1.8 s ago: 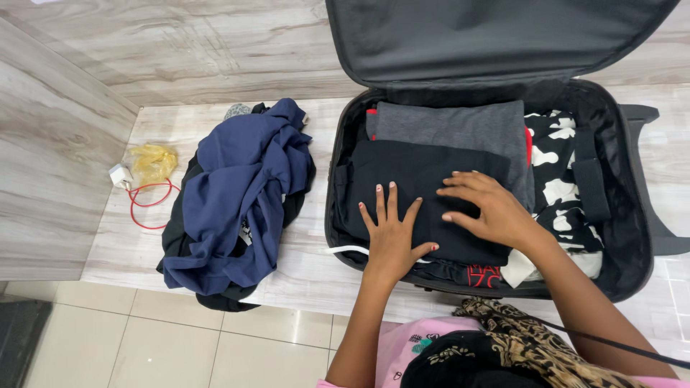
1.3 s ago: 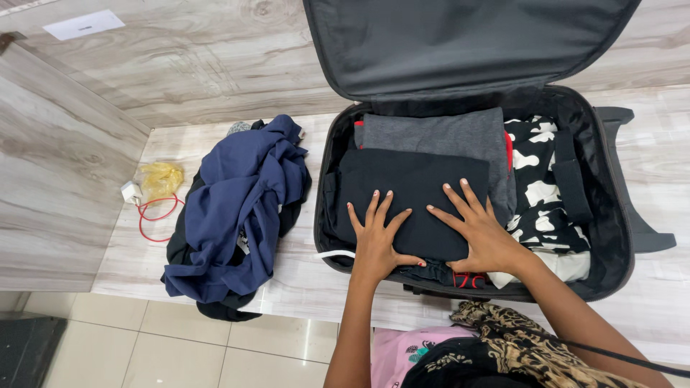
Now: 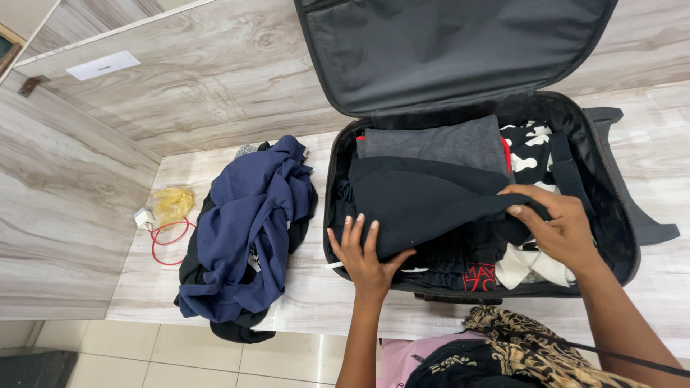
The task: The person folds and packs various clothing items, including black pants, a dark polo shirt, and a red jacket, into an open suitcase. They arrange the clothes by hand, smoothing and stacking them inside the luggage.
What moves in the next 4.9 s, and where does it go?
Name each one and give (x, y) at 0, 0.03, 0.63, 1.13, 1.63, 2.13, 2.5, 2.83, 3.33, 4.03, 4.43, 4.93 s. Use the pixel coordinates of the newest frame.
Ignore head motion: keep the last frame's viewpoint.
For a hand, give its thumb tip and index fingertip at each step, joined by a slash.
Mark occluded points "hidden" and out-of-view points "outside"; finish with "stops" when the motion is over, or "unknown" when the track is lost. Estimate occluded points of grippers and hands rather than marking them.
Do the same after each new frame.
black drawstring pants: (423, 203) (422, 201) (476, 182) (475, 182) (475, 183) (489, 166) (478, 171) (483, 170) (520, 173) (501, 175) stops
left hand: (411, 248)/(377, 223) (403, 241)/(367, 223) (409, 219)/(382, 198) (396, 221)/(373, 224) (401, 237)/(389, 238) (353, 211)/(332, 198) (451, 239)/(429, 200) (424, 233)/(432, 210) (353, 228)/(357, 208) (404, 238)/(408, 226) (446, 248)/(436, 234) (438, 236)/(447, 232)
right hand: (511, 208)/(504, 195) (517, 205)/(510, 192) (593, 159)/(604, 147) (477, 222)/(481, 196) (505, 197)/(509, 167) (611, 148)/(625, 138) (542, 184)/(560, 154) (505, 206)/(502, 185) (616, 184)/(646, 167) (466, 233)/(459, 210) (485, 220)/(476, 207) (485, 227)/(481, 215)

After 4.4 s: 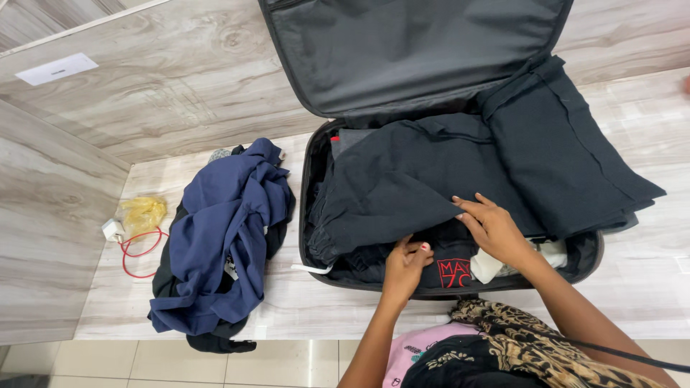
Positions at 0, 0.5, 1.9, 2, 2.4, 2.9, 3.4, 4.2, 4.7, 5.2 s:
black drawstring pants: (480, 172) (479, 172) (473, 172) (468, 176) (460, 198) (458, 205) (459, 205) (453, 212) (448, 210) (449, 201)
left hand: (426, 243)/(417, 230) (418, 231)/(428, 226) (415, 239)/(417, 237) (394, 248)/(397, 248) (319, 230)/(322, 229) (385, 237)/(348, 210) (409, 247)/(419, 231) (365, 269)/(358, 291) (425, 286)/(400, 274) (451, 244)/(405, 228)
right hand: (462, 214)/(453, 201) (463, 220)/(459, 208) (475, 207)/(465, 197) (488, 194)/(478, 191) (591, 118)/(575, 125) (518, 164)/(530, 141) (489, 160)/(497, 147) (577, 198)/(580, 199) (504, 264)/(538, 244) (488, 239)/(498, 239)

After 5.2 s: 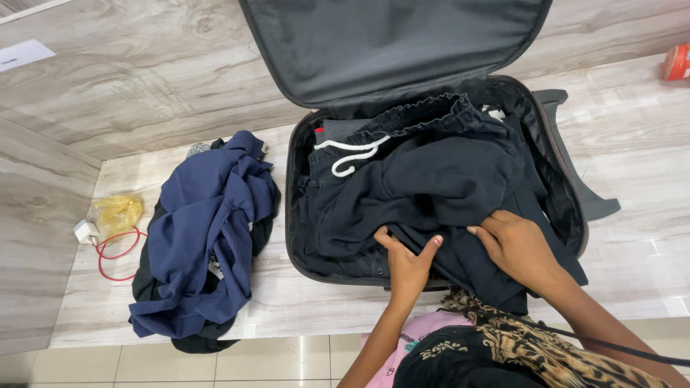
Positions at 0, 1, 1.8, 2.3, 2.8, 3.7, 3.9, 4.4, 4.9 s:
black drawstring pants: (433, 194) (425, 204) (430, 210) (429, 209) (429, 208) (427, 210) (431, 212) (427, 170) (423, 199)
left hand: (437, 237)/(390, 222) (364, 264)/(355, 242) (331, 265)/(322, 243) (263, 273)/(250, 257) (334, 246)/(309, 220) (330, 194)/(320, 197) (335, 204)/(313, 213) (301, 151)/(288, 139) (394, 207)/(369, 181)
right hand: (473, 230)/(482, 230) (540, 231)/(555, 234) (572, 209)/(577, 201) (618, 187)/(633, 183) (587, 184)/(598, 161) (465, 151)/(479, 102) (453, 156)/(465, 119) (527, 54)/(529, 46) (447, 200)/(443, 158)

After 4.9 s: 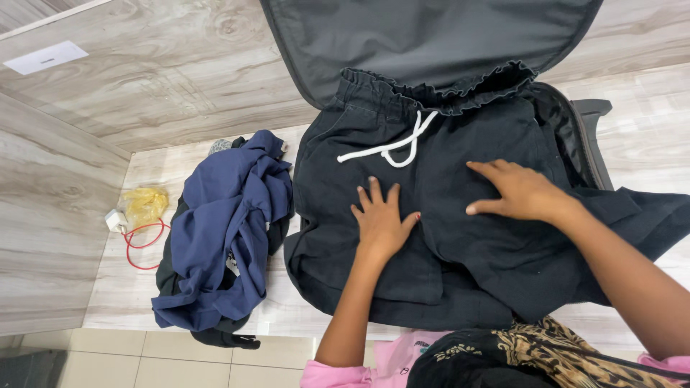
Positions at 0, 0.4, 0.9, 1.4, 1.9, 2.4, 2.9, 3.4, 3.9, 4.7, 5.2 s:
black drawstring pants: (444, 205) (444, 205) (455, 199) (455, 196) (446, 197) (439, 194) (447, 191) (447, 174) (450, 190) (448, 199) (446, 204)
left hand: (415, 210)/(391, 182) (420, 232)/(393, 202) (408, 235)/(395, 220) (378, 204)/(374, 189) (497, 250)/(484, 240) (458, 230)/(445, 209) (458, 270)/(453, 266) (378, 219)/(381, 220) (339, 224)/(326, 218) (429, 276)/(435, 266) (452, 279)/(437, 275)
right hand: (473, 207)/(471, 163) (497, 171)/(504, 166) (533, 157)/(549, 146) (480, 246)/(488, 208) (480, 214)/(476, 177) (514, 206)/(512, 187) (562, 188)/(589, 163) (513, 246)/(513, 214) (557, 220)/(572, 222) (499, 247)/(495, 236) (480, 192)/(481, 169)

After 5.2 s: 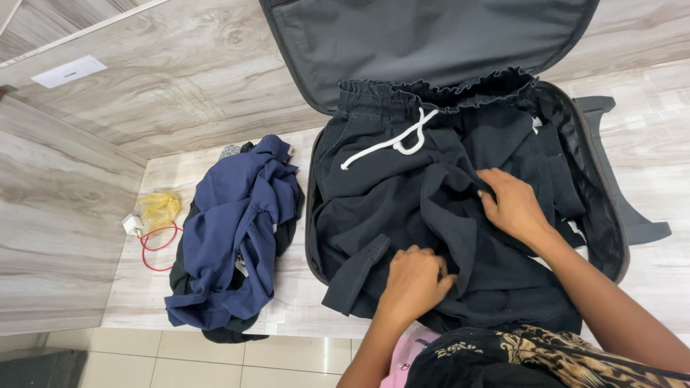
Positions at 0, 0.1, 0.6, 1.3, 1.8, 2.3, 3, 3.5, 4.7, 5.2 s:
black drawstring pants: (447, 205) (446, 211) (458, 214) (462, 205) (456, 207) (453, 208) (469, 210) stops
left hand: (454, 279)/(440, 276) (442, 261)/(426, 252) (401, 222)/(401, 203) (395, 239)/(395, 232) (384, 230)/(388, 221) (388, 228)/(382, 226) (394, 235)/(396, 232) (411, 233)/(393, 218) (476, 242)/(456, 187) (450, 209)/(446, 203)
right hand: (482, 192)/(482, 169) (495, 206)/(492, 188) (514, 255)/(528, 245) (562, 95)/(563, 89) (482, 209)/(495, 161) (526, 163)/(527, 160) (487, 187)/(483, 157) (466, 260)/(447, 233) (528, 214)/(540, 174) (493, 267)/(486, 244)

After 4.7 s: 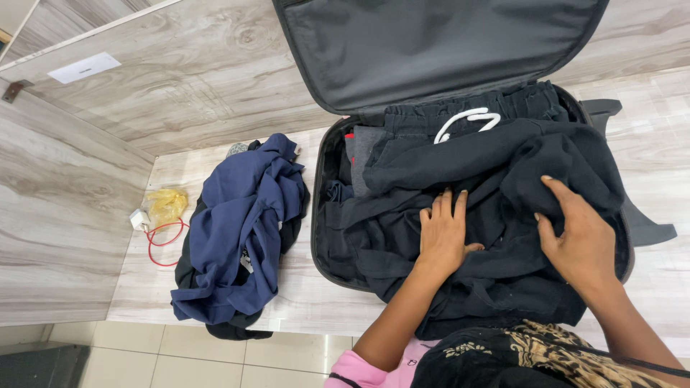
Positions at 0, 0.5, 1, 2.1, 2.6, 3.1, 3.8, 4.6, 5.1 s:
black drawstring pants: (474, 210) (477, 209) (474, 211) (472, 213) (455, 223) (335, 233) (211, 224) (227, 245) (212, 243)
left hand: (481, 245)/(462, 189) (456, 211)/(451, 205) (365, 216)/(369, 233) (477, 257)/(480, 248) (450, 275)/(405, 231) (328, 247)/(260, 234) (241, 250)/(189, 219) (255, 249)/(224, 222) (334, 219)/(329, 204)
right hand: (534, 217)/(546, 177) (498, 270)/(492, 247) (546, 218)/(576, 184) (487, 279)/(514, 188) (506, 221)/(513, 201) (370, 210)/(354, 215) (263, 165)/(263, 169) (283, 225)/(277, 217) (403, 204)/(394, 190)

